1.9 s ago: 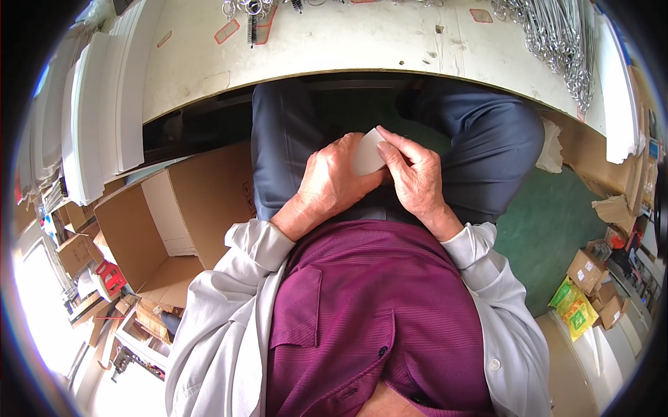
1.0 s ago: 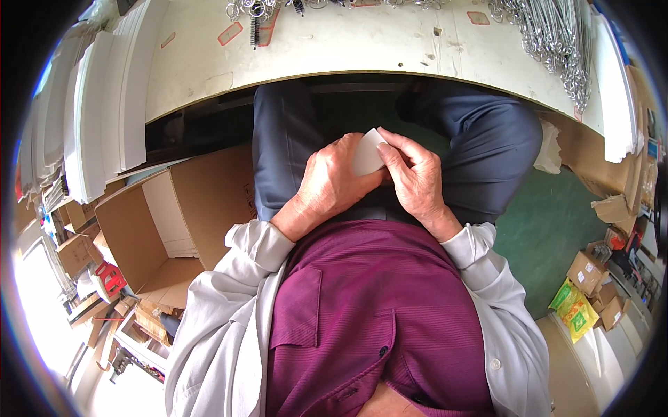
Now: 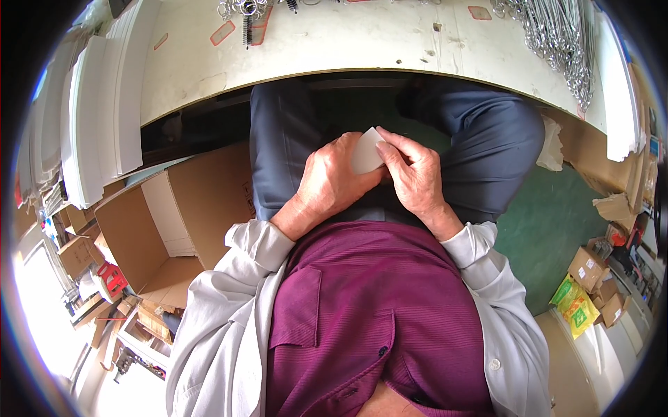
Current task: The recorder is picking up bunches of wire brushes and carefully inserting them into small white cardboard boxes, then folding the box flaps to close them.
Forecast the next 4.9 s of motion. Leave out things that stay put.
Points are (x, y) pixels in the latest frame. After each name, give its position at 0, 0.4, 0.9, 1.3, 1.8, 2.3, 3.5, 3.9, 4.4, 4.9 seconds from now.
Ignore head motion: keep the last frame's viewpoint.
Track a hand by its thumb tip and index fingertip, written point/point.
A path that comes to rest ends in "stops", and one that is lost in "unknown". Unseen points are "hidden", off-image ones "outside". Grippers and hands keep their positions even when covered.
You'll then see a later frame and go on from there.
long white cardboard box: (365, 153) (350, 138) (214, 146) (225, 116) (207, 96) (175, 55) (179, 41) stops
left hand: (375, 168)/(362, 138) (367, 153)/(341, 124) (131, 57)/(153, 60) (126, 57)/(151, 59) (166, 50)/(193, 45) (182, 46)/(186, 51) outside unknown
right hand: (378, 147)/(377, 129) (382, 143)/(375, 127) (378, 146)/(367, 137) (354, 147)/(341, 121) (284, 134)/(283, 126) (311, 41)/(314, 37) (326, 40)/(328, 38) outside outside unknown

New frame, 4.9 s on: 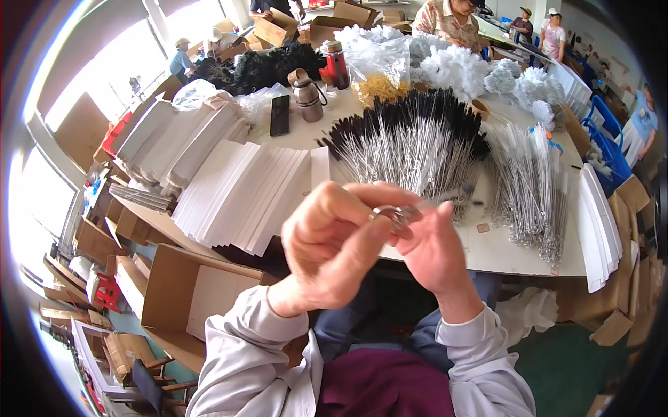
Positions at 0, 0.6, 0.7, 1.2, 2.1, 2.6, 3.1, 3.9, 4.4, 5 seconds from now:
bunch of black-bristled wire brushes: (417, 208) (488, 217) (488, 228) (527, 242) (521, 242) (519, 241) (527, 237) (439, 249) (423, 250) (417, 258)
bunch of white-bristled wire brushes: hidden hidden hidden hidden (495, 188) (502, 222) (520, 240) (439, 256) (424, 255) (413, 258)
left hand: (376, 221)/(364, 228) (424, 293)/(422, 294) (429, 300)/(427, 305) (467, 267)/(461, 265) (481, 223)/(480, 220) (487, 271)/(488, 269) (492, 225)/(499, 219) (434, 178)/(432, 180) (415, 180)/(414, 185) (386, 222)/(394, 215)
right hand: (442, 203)/(377, 188) (500, 222)/(465, 214) (502, 227)/(469, 219) (525, 241)/(515, 236) (520, 240)/(508, 240) (517, 241)/(506, 241) (524, 236)/(510, 235) (444, 261)/(424, 273) (428, 260)/(408, 270) (425, 272)/(407, 276)

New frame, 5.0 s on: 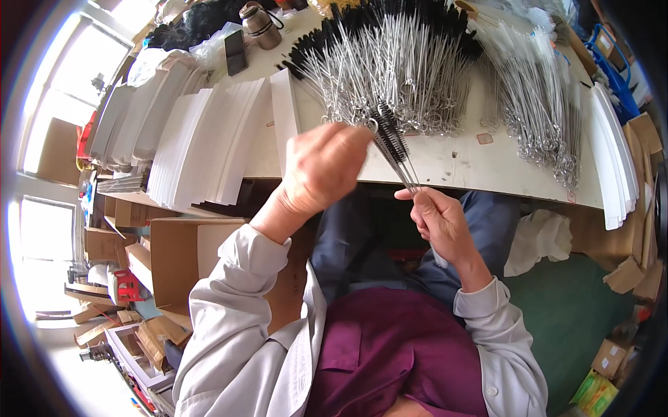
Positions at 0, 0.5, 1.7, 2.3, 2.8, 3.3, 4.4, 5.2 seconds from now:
long white cardboard box: (285, 117) (286, 130) (305, 140) (307, 164) (289, 165) (283, 165) (276, 173) (341, 193)
bunch of black-bristled wire brushes: (407, 177) (401, 195) (378, 223) (383, 222) (375, 241) (373, 242) (363, 214) hidden
bunch of white-bristled wire brushes: (402, 177) (397, 196) (376, 225) (382, 226) (377, 245) (377, 246) (372, 223) hidden
left hand: (358, 137)/(365, 127) (316, 156)/(285, 151) (316, 166)/(293, 166) (320, 174)/(330, 175) (303, 168)/(314, 149) (305, 168)/(317, 154) (304, 164)/(321, 164) (387, 253)/(383, 237)
right hand: (417, 194)/(398, 200) (409, 212)/(405, 209) (393, 237)/(391, 245) (401, 243)/(396, 248) (399, 258)/(397, 268) (396, 257)/(395, 270) (385, 241)/(389, 243) (402, 226)/(408, 228)

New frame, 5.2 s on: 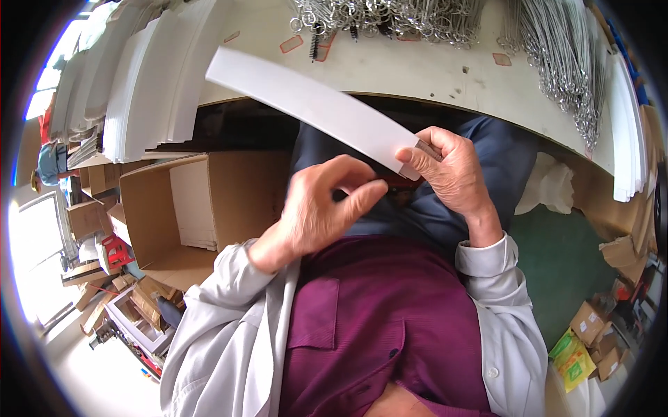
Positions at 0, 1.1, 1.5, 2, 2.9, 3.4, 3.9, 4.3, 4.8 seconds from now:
long white cardboard box: (313, 104) (327, 188) (373, 175) (375, 177) (371, 176) (381, 179) (379, 181) (381, 180) (376, 174)
bunch of white-bristled wire brushes: hidden (402, 163) (387, 158) hidden hidden hidden hidden hidden hidden
left hand: (379, 186)/(373, 166) (369, 183)/(363, 147) (379, 188)/(363, 161) (389, 191)/(374, 146) (387, 186)/(373, 149) (392, 189)/(378, 156) (391, 185)/(376, 157) (391, 188)/(377, 159) (384, 185)/(372, 153)
right hand: (398, 152)/(405, 155) (414, 149)/(411, 148) (389, 170)/(393, 149) (396, 183)/(382, 170) (387, 175)/(388, 164) (393, 163)/(392, 164) (384, 169)/(382, 168) (391, 161)/(387, 167) (379, 178)/(381, 155)

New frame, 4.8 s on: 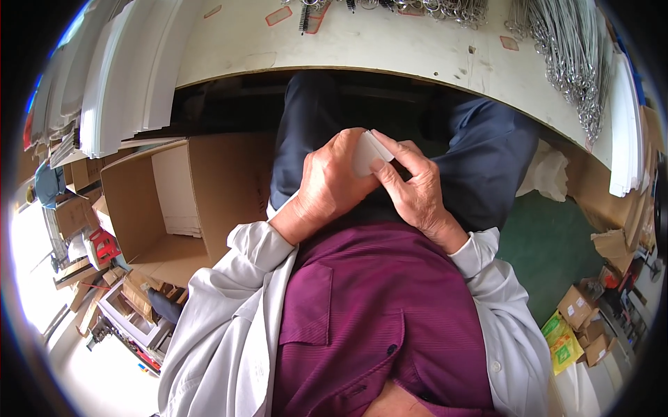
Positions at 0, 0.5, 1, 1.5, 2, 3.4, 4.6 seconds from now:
long white cardboard box: (368, 155) (366, 153) (304, 151) (119, 66) hidden hidden hidden
flat white cardboard box blank: hidden hidden hidden hidden hidden (631, 128) (344, 118)
left hand: (376, 167)/(363, 132) (373, 159)/(361, 127) (303, 165)/(294, 147) (133, 54)/(124, 52) (190, 40)/(181, 22) (240, 31)/(238, 26) (388, 146)/(415, 96)
right hand: (372, 160)/(374, 135) (371, 154)/(369, 129) (387, 101)/(386, 85) (415, 54)/(413, 50) (445, 67)/(446, 63) (610, 176)/(625, 172) (434, 155)/(441, 117)

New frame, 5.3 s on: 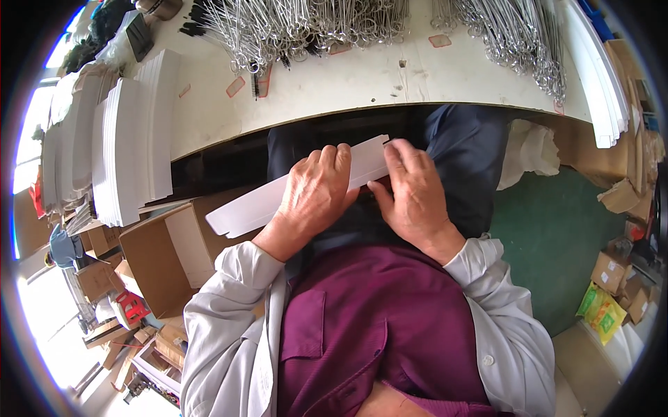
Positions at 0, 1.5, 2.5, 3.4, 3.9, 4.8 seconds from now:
flat white cardboard box blank: (305, 188) (316, 193) (327, 193) (333, 189) stops
left hand: (349, 188)/(346, 148) (355, 196)/(356, 160) (349, 206)/(348, 170) (350, 205)/(349, 171) (344, 205)/(337, 167) (344, 206)/(338, 177)
right hand: (378, 181)/(388, 148) (374, 193)/(370, 152) (376, 202)/(375, 167) (370, 204)/(368, 168) (373, 197)/(374, 167) (377, 203)/(378, 180)

